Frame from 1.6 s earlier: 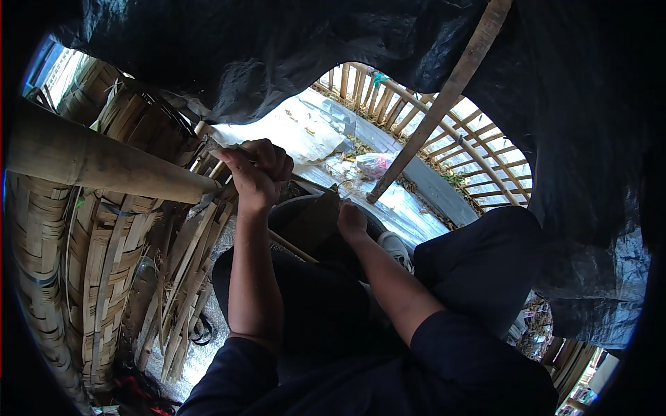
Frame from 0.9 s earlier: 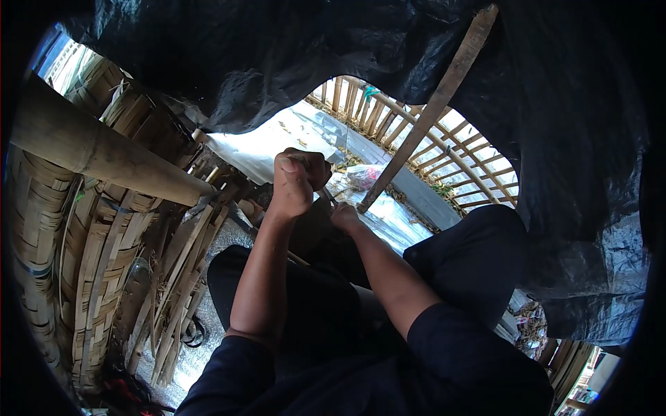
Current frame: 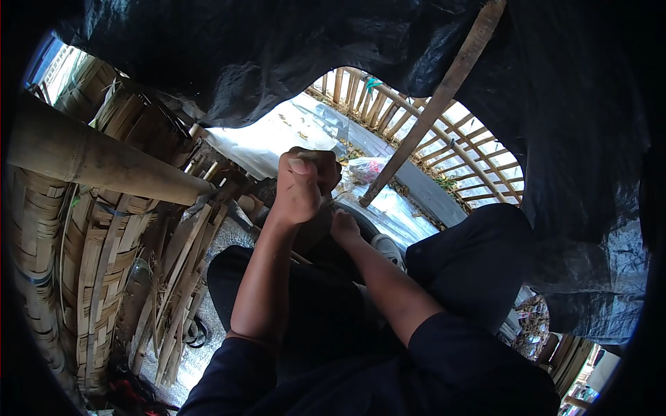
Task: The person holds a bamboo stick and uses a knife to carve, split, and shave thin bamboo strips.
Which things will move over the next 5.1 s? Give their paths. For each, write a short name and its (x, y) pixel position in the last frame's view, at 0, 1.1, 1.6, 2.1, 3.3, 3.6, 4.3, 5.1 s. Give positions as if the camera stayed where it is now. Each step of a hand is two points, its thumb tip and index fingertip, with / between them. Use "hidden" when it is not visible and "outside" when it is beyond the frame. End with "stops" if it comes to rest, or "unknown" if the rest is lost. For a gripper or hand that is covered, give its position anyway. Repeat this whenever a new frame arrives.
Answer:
bamboo stick: (321, 187) (328, 187) (288, 180) (272, 176) (262, 185) (265, 176) stops
small carving knife: (334, 207) hidden (335, 219) (345, 216) (281, 180) (304, 192) (315, 202) (311, 205)
left hand: (294, 161)/(316, 186) (299, 160)/(320, 191) (213, 151)/(258, 172) (182, 154)/(238, 166) (173, 164)/(217, 176) (176, 150)/(219, 166) (173, 153)/(217, 168) (166, 152)/(209, 161)
right hand: (333, 213)/(339, 218) (327, 212)/(333, 212) (341, 224)/(345, 227) (347, 225)/(348, 230) (287, 200)/(290, 205) (308, 204)/(309, 206) (310, 210)/(313, 214) (308, 214)/(311, 217)

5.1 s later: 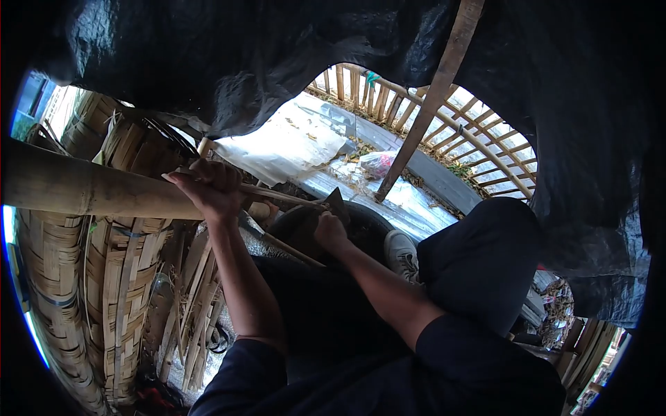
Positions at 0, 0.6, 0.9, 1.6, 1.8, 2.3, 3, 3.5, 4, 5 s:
small carving knife: (319, 208) (307, 204) (294, 203) (304, 206) (329, 215) (330, 216) (329, 211) (323, 197) (327, 202) (319, 203)
left hand: (164, 180)/(205, 183) (158, 178)/(196, 182) (156, 179)/(194, 183) (162, 174)/(198, 179) (161, 175)/(201, 179) (160, 171)/(197, 177) (184, 147)/(213, 151) (172, 174)/(212, 168) (180, 167)/(224, 164) (169, 170)/(211, 169)
right hand: (317, 217)/(320, 220) (308, 213)/(310, 215) (299, 217)/(300, 214) (304, 216)/(307, 219) (318, 224)/(323, 225) (328, 224)/(331, 229) (328, 220)/(331, 224) (329, 208)/(329, 212) (330, 214)/(334, 216) (319, 213)/(324, 214)

